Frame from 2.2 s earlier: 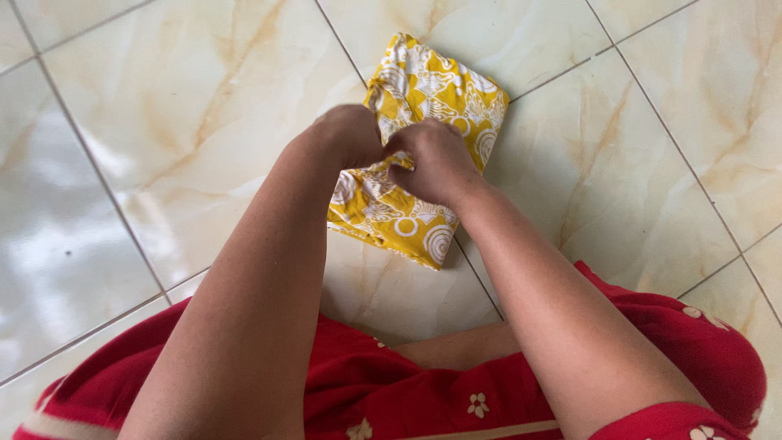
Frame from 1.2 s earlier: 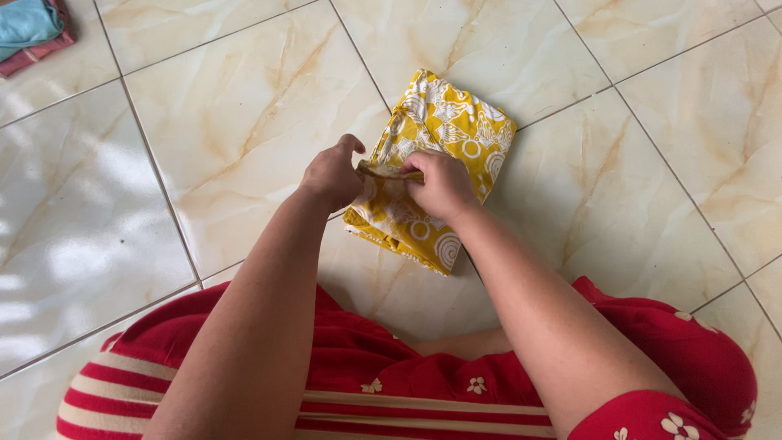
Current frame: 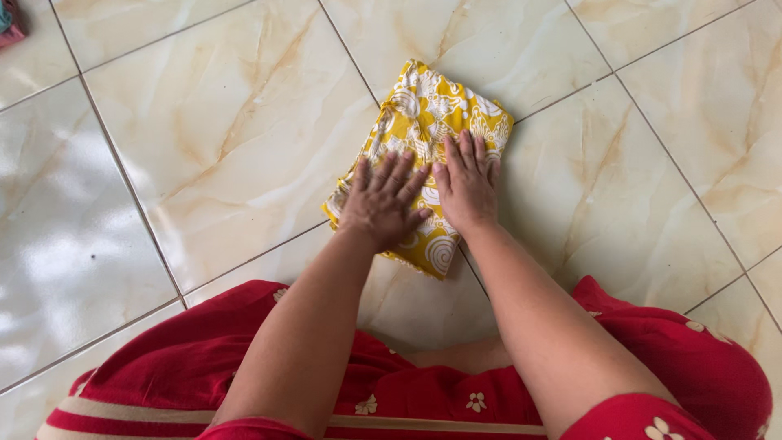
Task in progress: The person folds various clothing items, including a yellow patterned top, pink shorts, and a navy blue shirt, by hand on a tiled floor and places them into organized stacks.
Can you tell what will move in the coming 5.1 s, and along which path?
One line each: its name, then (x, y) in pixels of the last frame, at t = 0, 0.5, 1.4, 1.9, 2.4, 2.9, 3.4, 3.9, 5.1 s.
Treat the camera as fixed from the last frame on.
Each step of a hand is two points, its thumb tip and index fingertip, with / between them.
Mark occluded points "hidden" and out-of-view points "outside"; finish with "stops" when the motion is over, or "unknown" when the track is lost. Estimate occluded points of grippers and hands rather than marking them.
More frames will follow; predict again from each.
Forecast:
left hand: (430, 211)/(427, 166) (368, 171)/(346, 139) (465, 208)/(441, 181) (443, 190)/(439, 179) (461, 197)/(443, 180) (457, 200)/(451, 178) (446, 188)/(435, 178) (445, 192)/(439, 183) (452, 182)/(436, 180)
right hand: (437, 166)/(448, 137) (435, 169)/(447, 138) (457, 171)/(460, 173) (453, 170)/(457, 174) (452, 168)/(456, 170) (452, 166)/(458, 169) (449, 168)/(456, 168) (448, 178)/(453, 177) (461, 188)/(457, 183)

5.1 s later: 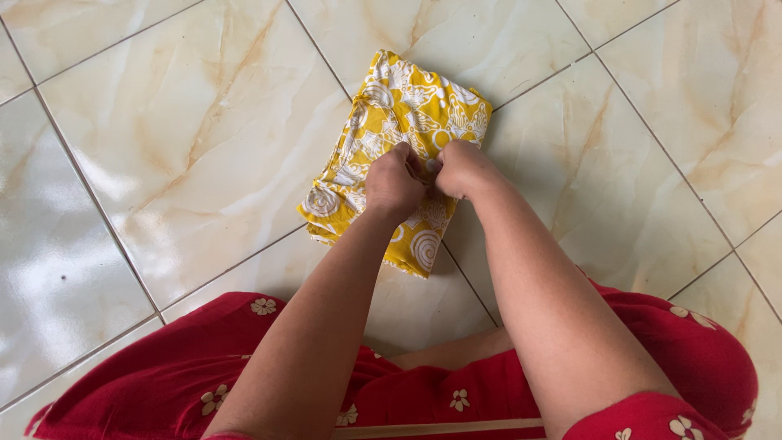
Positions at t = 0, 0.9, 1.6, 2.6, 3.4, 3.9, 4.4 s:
left hand: (432, 174)/(415, 173) (392, 167)/(396, 161) (402, 176)/(391, 169) (408, 174)/(391, 168) (395, 166)/(385, 156) (404, 186)/(396, 175) (406, 187)/(398, 177)
right hand: (442, 179)/(438, 174) (438, 188)/(437, 178) (427, 185)/(429, 173) (416, 192)/(421, 175) (420, 188)/(421, 176) stops

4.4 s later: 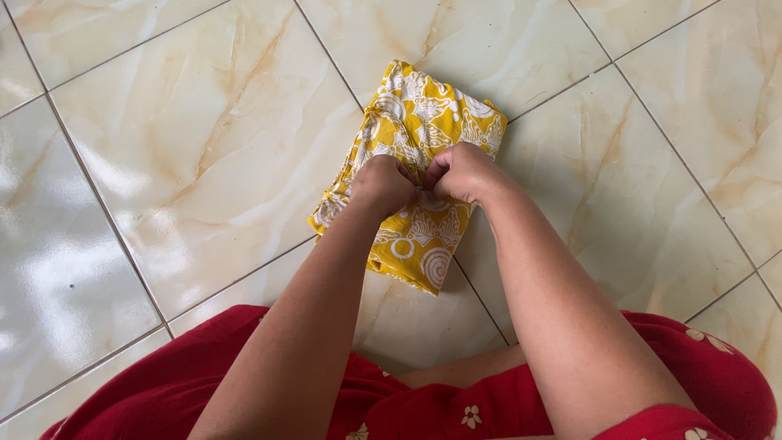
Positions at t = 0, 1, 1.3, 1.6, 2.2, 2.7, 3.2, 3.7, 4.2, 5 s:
left hand: (417, 199)/(409, 188) (416, 200)/(407, 187) (424, 197)/(407, 188) (416, 189)/(408, 185) (412, 187)/(409, 180) (391, 178)/(386, 174) (408, 186)/(406, 178) (413, 189)/(404, 177) stops
right hand: (437, 199)/(430, 186) (432, 194)/(432, 187) (430, 181)/(429, 182) (431, 180)/(425, 180) (423, 203)/(431, 187) (426, 200)/(431, 188) (428, 201)/(429, 184) (426, 201)/(428, 187) (428, 199)/(432, 186) (435, 192)/(434, 185)

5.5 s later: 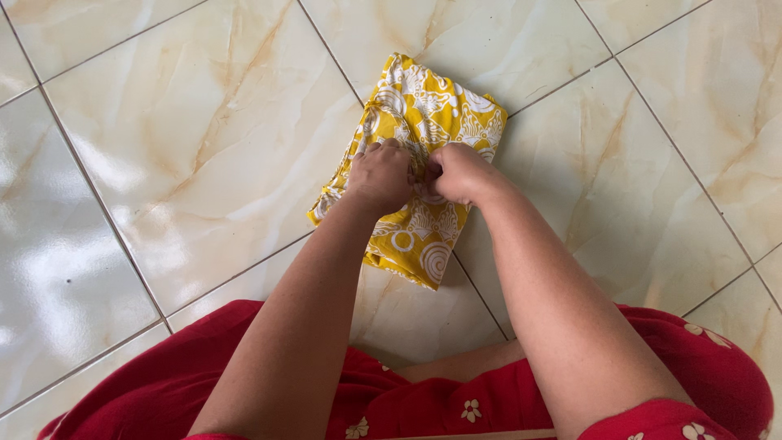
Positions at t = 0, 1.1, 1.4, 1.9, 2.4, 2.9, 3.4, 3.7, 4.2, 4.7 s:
left hand: (408, 183)/(403, 168) (389, 173)/(386, 161) (371, 123)/(367, 128) (441, 138)/(426, 97) (406, 121)/(388, 86) (422, 144)/(393, 103) (412, 140)/(381, 102) (415, 175)/(386, 134) (416, 175)/(390, 132) (466, 218)/(440, 169)
right hand: (431, 193)/(431, 179) (431, 194)/(435, 184) (432, 142)/(436, 142) (437, 152)/(449, 110) (462, 135)/(499, 112) (435, 148)/(468, 116) (436, 146)/(474, 115) (423, 161)/(455, 126) (429, 154)/(470, 126) (466, 158)/(499, 150)

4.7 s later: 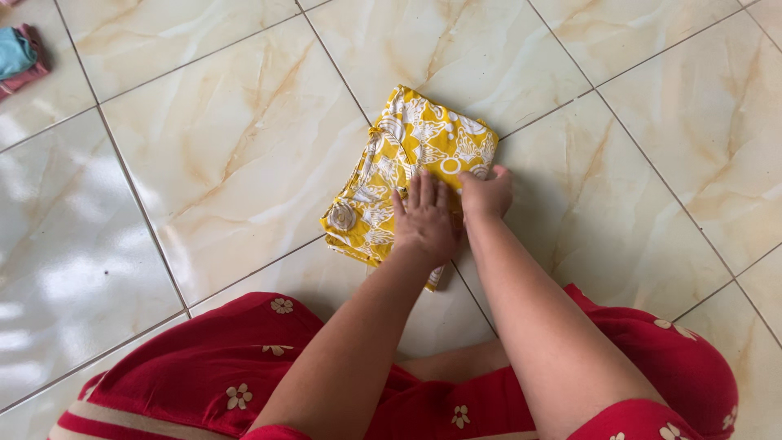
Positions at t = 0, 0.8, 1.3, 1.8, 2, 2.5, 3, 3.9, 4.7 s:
yellow top with white pattern: (409, 186) (399, 193) (392, 200) (388, 215) (385, 210) (341, 225) (225, 214) (149, 100) (388, 67)
left hand: (461, 226)/(438, 182) (434, 221)/(428, 182) (415, 242)/(410, 187) (390, 236)/(395, 211) (366, 244)/(365, 233) (319, 265)/(308, 244) (204, 249)/(183, 234) (136, 162)/(122, 120) (405, 101)/(372, 80)
right hand: (463, 174)/(493, 169) (455, 172)/(444, 169) (440, 178)/(435, 170) (435, 172)/(433, 165) (428, 166)/(436, 155) (396, 159)/(412, 140) (277, 144)/(302, 126) (204, 50)/(233, 46) (475, 31)/outside

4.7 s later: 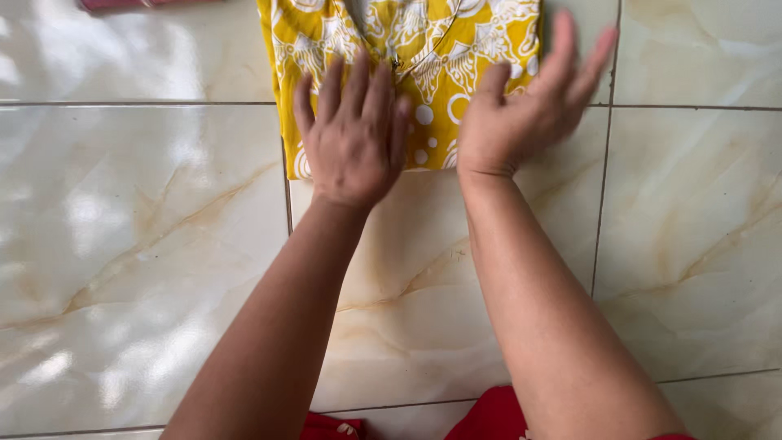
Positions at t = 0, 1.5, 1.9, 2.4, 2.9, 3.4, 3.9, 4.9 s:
yellow top with white pattern: (403, 76) (664, 262) (664, 262) (664, 262) (664, 262) (664, 262) (662, 279) (657, 271)
left hand: (406, 115)/(384, 71) (640, 264)/(610, 238) (643, 268)/(608, 245) (646, 263)/(611, 241) (656, 263)/(622, 236) (658, 263)/(625, 232) (609, 275)/(588, 234) (605, 262)/(584, 253)
right hand: (514, 74)/(582, 36) (663, 243)/(664, 212) (667, 247)/(664, 216) (665, 243)/(668, 212) (670, 241)/(674, 210) (681, 239)/(714, 208) (708, 259)/(719, 251) (738, 276)/(757, 249)

